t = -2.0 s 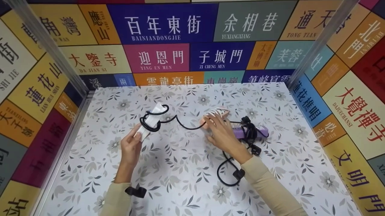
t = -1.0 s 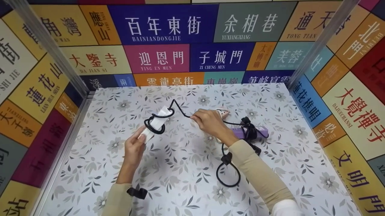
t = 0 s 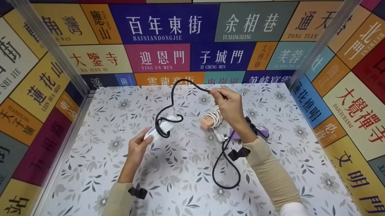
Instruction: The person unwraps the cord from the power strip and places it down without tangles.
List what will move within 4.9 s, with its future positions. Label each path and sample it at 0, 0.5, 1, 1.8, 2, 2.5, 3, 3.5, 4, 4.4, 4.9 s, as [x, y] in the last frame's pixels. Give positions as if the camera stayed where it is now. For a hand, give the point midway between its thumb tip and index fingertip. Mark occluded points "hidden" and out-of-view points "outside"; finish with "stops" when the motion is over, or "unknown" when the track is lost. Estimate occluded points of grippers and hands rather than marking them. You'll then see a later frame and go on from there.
white power strip with black cord: [162, 127] [157, 126] [143, 119] [135, 118] [136, 118] [143, 120] [147, 121] stops
left hand: [155, 129] [151, 127] [140, 124] [134, 123] [134, 124] [139, 124] [142, 125] stops
right hand: [214, 90] [222, 103] [233, 131] [242, 149] [242, 151] [237, 155] [227, 146] [209, 141] [194, 132] [185, 134] [189, 130]

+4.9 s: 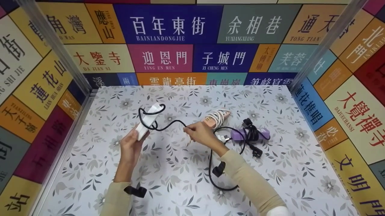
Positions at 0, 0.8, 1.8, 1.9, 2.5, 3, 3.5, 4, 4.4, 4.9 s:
white power strip with black cord: [148, 121] [159, 127] [152, 122] [150, 121] [140, 119] [140, 119] [141, 119] [142, 120] [144, 120] [148, 122]
left hand: [145, 124] [152, 128] [145, 126] [144, 125] [136, 124] [136, 124] [137, 125] [138, 124] [139, 125] [142, 124]
right hand: [190, 130] [194, 104] [203, 129] [203, 136] [203, 165] [202, 168] [195, 159] [185, 145] [183, 148] [189, 124]

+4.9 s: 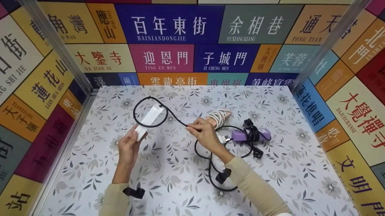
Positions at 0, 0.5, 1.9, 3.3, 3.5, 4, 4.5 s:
white power strip with black cord: [149, 122] [149, 122] [119, 134] [116, 143] stops
left hand: [142, 124] [141, 126] [117, 138] [115, 150] [115, 149] [133, 136] [158, 124]
right hand: [190, 124] [202, 117] [206, 148] [204, 160] [203, 161] [207, 161] [238, 119]

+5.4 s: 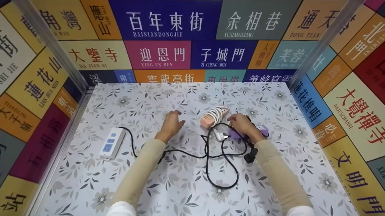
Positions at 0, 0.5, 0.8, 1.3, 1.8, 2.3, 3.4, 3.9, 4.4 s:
pink power strip with white cord: [214, 117] [214, 117] [214, 116] [215, 116] [213, 115] [209, 105] [204, 117] [202, 119] [191, 112]
left hand: [187, 114] [203, 115] [209, 115] [213, 119] [211, 119] [206, 110] [197, 119] [194, 121] [185, 118]
right hand: [234, 117] [230, 127] [225, 129] [223, 135] [224, 132] [229, 114] [238, 105] [248, 100] [248, 122]

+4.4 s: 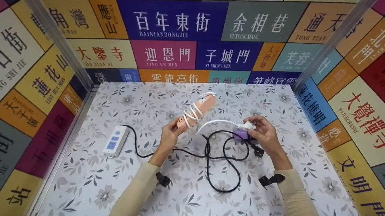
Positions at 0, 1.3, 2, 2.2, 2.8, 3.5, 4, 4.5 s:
pink power strip with white cord: [196, 112] [189, 109] [191, 109] [192, 109] [190, 110] [191, 112] [191, 115] [187, 112]
left hand: [188, 118] [180, 115] [182, 116] [182, 116] [181, 116] [182, 117] [181, 119] [176, 118]
right hand: [252, 123] [245, 159] [229, 148] [223, 146] [223, 141] [228, 122] [236, 109] [241, 123]

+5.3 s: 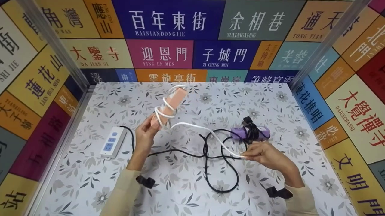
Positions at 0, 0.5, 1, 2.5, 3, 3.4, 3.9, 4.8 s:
pink power strip with white cord: [169, 107] [168, 109] [171, 112] [177, 114] [177, 114] [179, 114] [181, 115] [187, 122]
left hand: [160, 115] [159, 116] [161, 118] [166, 120] [167, 120] [168, 120] [170, 120] [175, 125]
right hand: [246, 154] [248, 161] [247, 160] [214, 127] [206, 123] [203, 121] [201, 130] [208, 108]

